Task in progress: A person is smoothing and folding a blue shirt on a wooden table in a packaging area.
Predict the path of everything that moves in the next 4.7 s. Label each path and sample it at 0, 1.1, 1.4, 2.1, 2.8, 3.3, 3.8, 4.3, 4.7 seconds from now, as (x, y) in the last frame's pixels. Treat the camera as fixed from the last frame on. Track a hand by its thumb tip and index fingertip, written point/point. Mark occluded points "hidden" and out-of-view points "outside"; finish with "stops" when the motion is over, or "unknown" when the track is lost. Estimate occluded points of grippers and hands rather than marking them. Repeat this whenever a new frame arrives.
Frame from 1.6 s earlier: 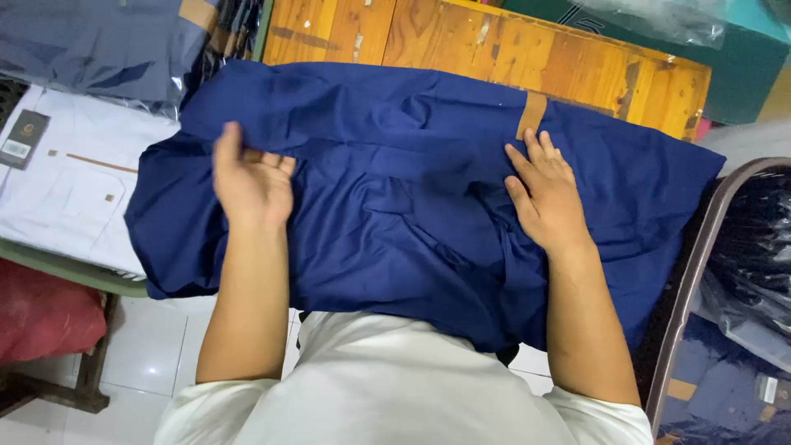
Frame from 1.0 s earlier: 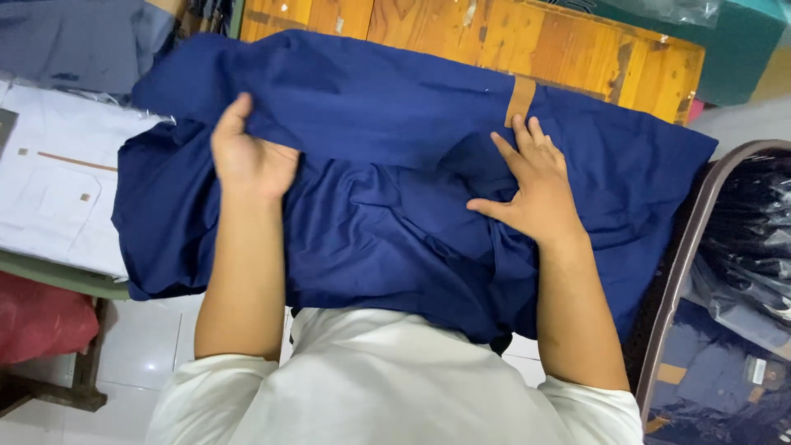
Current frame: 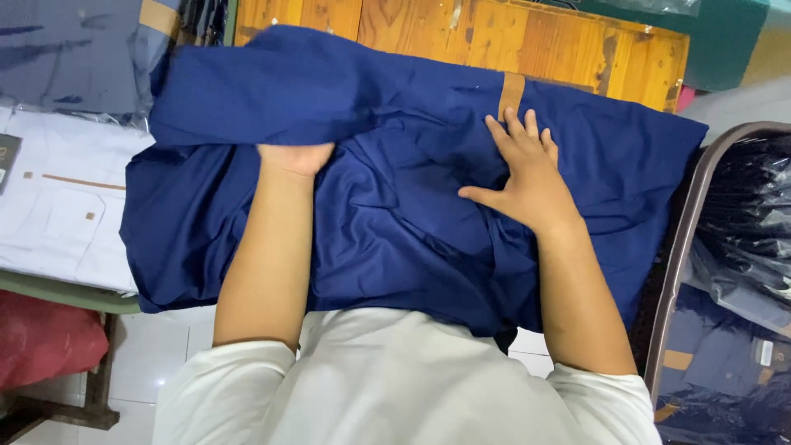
navy blue shirt: (405, 183) (403, 174) (403, 174) (403, 171) (410, 171) (408, 170) (402, 173) (398, 174) (394, 169)
left hand: (235, 86)/(261, 43) (224, 60)/(246, 22) (217, 58)/(237, 21) (204, 62)/(219, 22) (446, 109)/(458, 69) (429, 144)/(412, 53) (399, 110)/(382, 68) (406, 133)/(395, 64) (409, 132)/(397, 62)
right hand: (461, 199)/(489, 120) (445, 135)/(443, 110) (400, 174)/(408, 129) (448, 130)/(462, 85) (467, 120)/(482, 73) (491, 118)/(525, 76) (499, 106)/(538, 65) (420, 129)/(432, 74) (437, 130)/(449, 71)

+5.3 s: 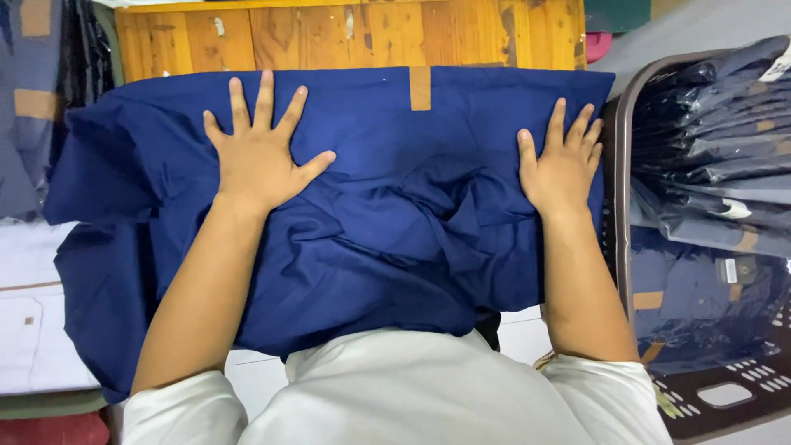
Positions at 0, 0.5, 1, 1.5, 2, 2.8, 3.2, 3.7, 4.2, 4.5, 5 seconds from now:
navy blue shirt: (346, 200) (337, 204) (340, 214) (342, 219) (326, 232) (327, 234) (307, 248) (319, 237) (318, 235) (320, 236) (346, 216)
left hand: (334, 153)/(302, 88) (330, 158)/(302, 91) (371, 165)/(337, 100) (329, 193)/(320, 161) (129, 192)/(151, 210) (115, 221)/(110, 219) (73, 190)/(91, 209) (230, 184)/(214, 163) (116, 163)/(108, 164) (183, 158)/(214, 174) (146, 161)/(164, 171)
right hand: (525, 132)/(564, 101) (322, 145)/(320, 91) (366, 158)/(359, 106) (393, 164)/(392, 111) (393, 161)/(392, 109) (359, 185)/(355, 116) (217, 202)/(228, 198) (211, 161)/(172, 148) (192, 159)/(186, 159) (182, 182)/(171, 192) (245, 211)/(229, 174)

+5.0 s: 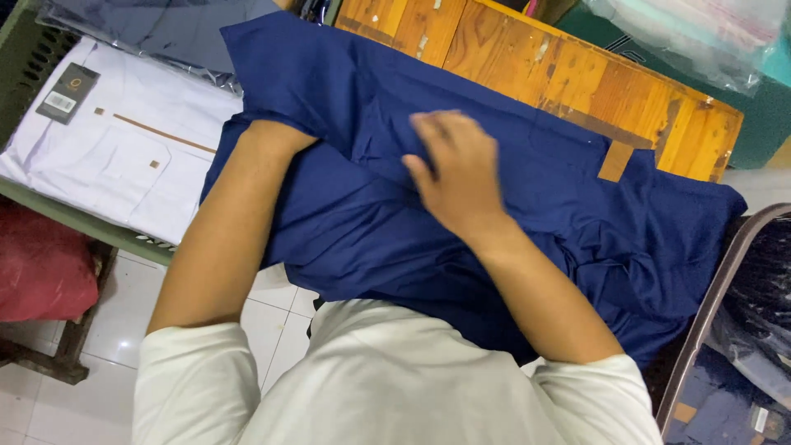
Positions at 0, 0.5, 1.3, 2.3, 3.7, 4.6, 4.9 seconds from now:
navy blue shirt: (457, 204) (457, 200) (464, 195) (482, 199) (472, 207) (458, 208) (458, 207)
left hand: (328, 77)/(329, 92) (330, 120)/(316, 113) (352, 199)/(316, 180) (259, 157)/(234, 120) (318, 183)/(332, 178) (323, 196)/(326, 170) (294, 213)/(322, 172)
right hand: (406, 157)/(412, 120) (585, 196)/(632, 183) (602, 129)/(665, 98) (420, 213)/(413, 177) (450, 182)/(448, 174) (335, 211)/(347, 157) (332, 163)/(333, 148)

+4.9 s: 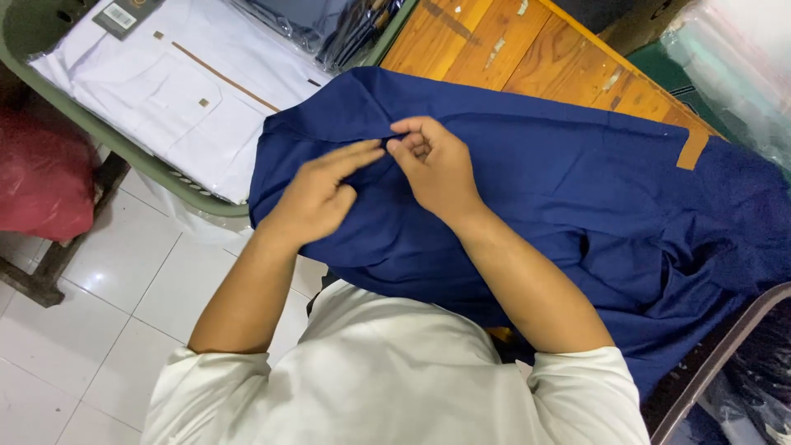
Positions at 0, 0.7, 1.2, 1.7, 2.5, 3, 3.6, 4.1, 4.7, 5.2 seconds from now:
navy blue shirt: (509, 216) (487, 220) (479, 218) (485, 216) (506, 208) (512, 208) (526, 209) (531, 210) (517, 208) (519, 208)
left hand: (344, 186)/(384, 151) (309, 147)/(334, 112) (341, 149)/(318, 74) (293, 61)/(277, 115) (312, 93)/(317, 70) (366, 121)/(371, 80) (428, 119)/(418, 69) (355, 114)/(360, 94) (306, 83)/(292, 57) (300, 72)/(300, 39)
right hand: (390, 145)/(394, 130) (331, 181)/(395, 87) (370, 143)/(390, 78) (377, 142)/(384, 85) (420, 161)/(436, 114) (412, 157)/(428, 106) (429, 132)/(440, 86) (463, 129)/(475, 93) (429, 141)/(437, 101) (424, 141)/(437, 90)

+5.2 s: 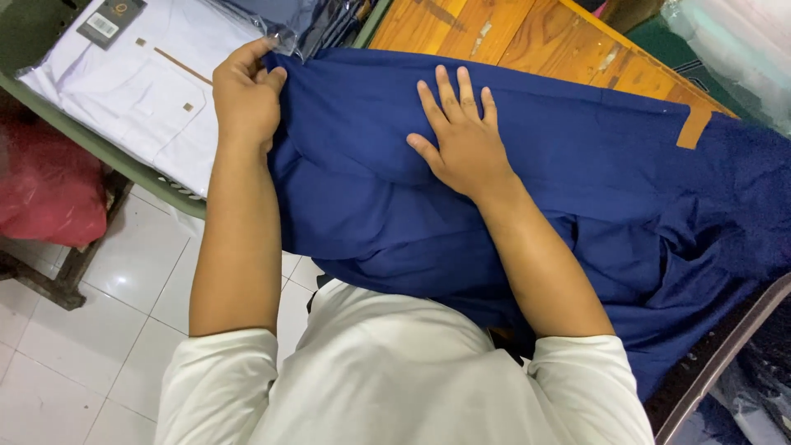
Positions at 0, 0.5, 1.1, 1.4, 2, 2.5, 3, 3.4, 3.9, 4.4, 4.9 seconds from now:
navy blue shirt: (513, 200) (511, 203) (519, 204) (518, 207) (512, 198) (508, 197) (510, 195) (514, 195) (512, 192) (501, 216) (493, 217)
left hand: (281, 72)/(278, 39) (390, 124)/(388, 92) (400, 177)/(406, 169) (406, 143)/(406, 135) (387, 156)/(397, 120) (336, 155)/(354, 138) (333, 141)/(351, 117) (305, 105)/(324, 108) (398, 215)/(382, 225) (420, 278)/(424, 229) (408, 258)/(408, 215)
right hand: (409, 136)/(421, 83) (419, 104)/(434, 59) (441, 195)/(442, 161) (396, 201)/(410, 156) (401, 177)/(416, 135) (443, 169)/(453, 141) (459, 174)/(467, 150) (469, 179)/(476, 160) (475, 175)/(480, 163) (419, 176)/(430, 165) (385, 179)/(398, 171)

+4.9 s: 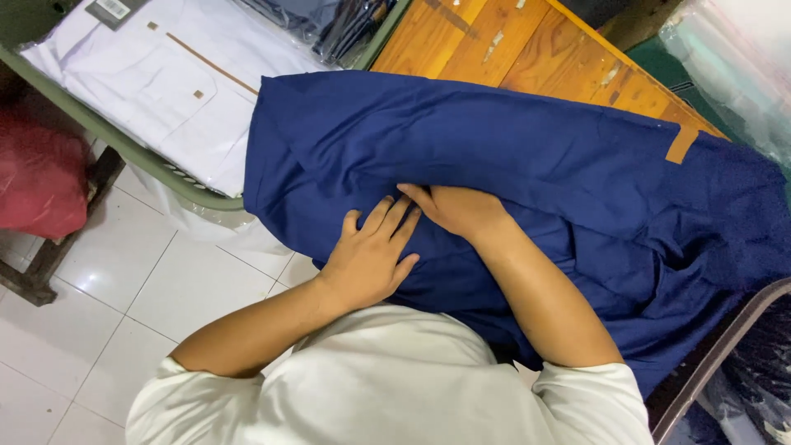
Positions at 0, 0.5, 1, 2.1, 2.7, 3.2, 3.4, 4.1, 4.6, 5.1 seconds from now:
navy blue shirt: (504, 216) (500, 219) (500, 213) (499, 211) (499, 213) (500, 208) (501, 210) (527, 211) stops
left hand: (418, 254)/(419, 212) (407, 172)/(390, 142) (342, 123)/(306, 74) (357, 170)/(364, 158) (402, 151)/(410, 109) (416, 157)/(391, 75) (398, 123)/(380, 69) (446, 215)/(459, 161) (474, 161)/(473, 154) (464, 173)/(479, 153)
right hand: (402, 174)/(410, 169) (371, 193)/(395, 161) (370, 229)/(385, 177) (408, 177)/(407, 170) (410, 156)/(414, 129) (425, 133)/(458, 82) (431, 122)/(461, 79) (462, 164)/(484, 117) (450, 171)/(467, 171) (439, 164)/(456, 156)

